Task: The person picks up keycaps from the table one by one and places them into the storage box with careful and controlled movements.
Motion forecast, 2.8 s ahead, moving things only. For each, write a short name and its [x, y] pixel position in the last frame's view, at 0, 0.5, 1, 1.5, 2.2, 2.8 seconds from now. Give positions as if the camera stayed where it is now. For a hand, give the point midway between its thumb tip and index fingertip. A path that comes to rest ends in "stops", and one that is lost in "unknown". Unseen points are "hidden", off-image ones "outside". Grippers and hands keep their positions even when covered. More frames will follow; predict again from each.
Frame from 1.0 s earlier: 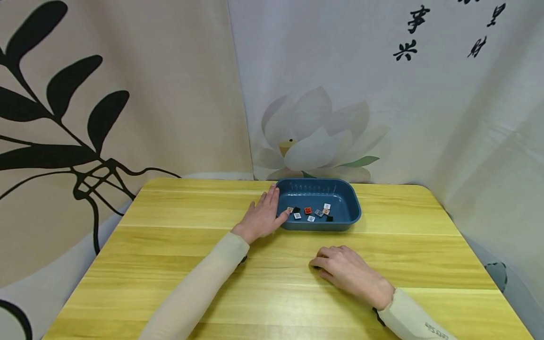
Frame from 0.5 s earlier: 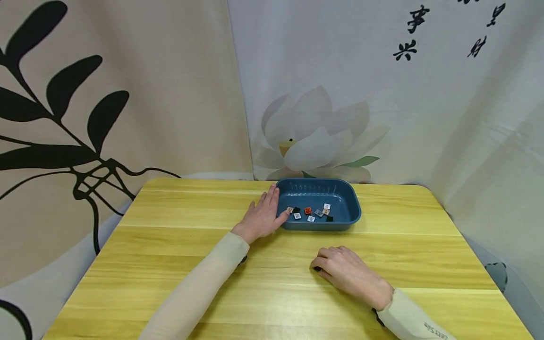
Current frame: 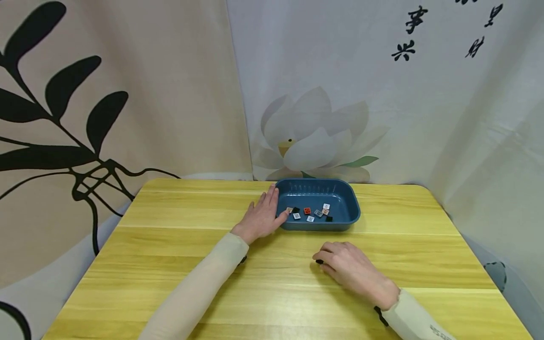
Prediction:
black keycap: [320, 262] [322, 240] [322, 220] [318, 207] [315, 202] [314, 204]
right hand: [312, 263] [315, 241] [314, 222] [310, 210] [306, 203] [306, 205]

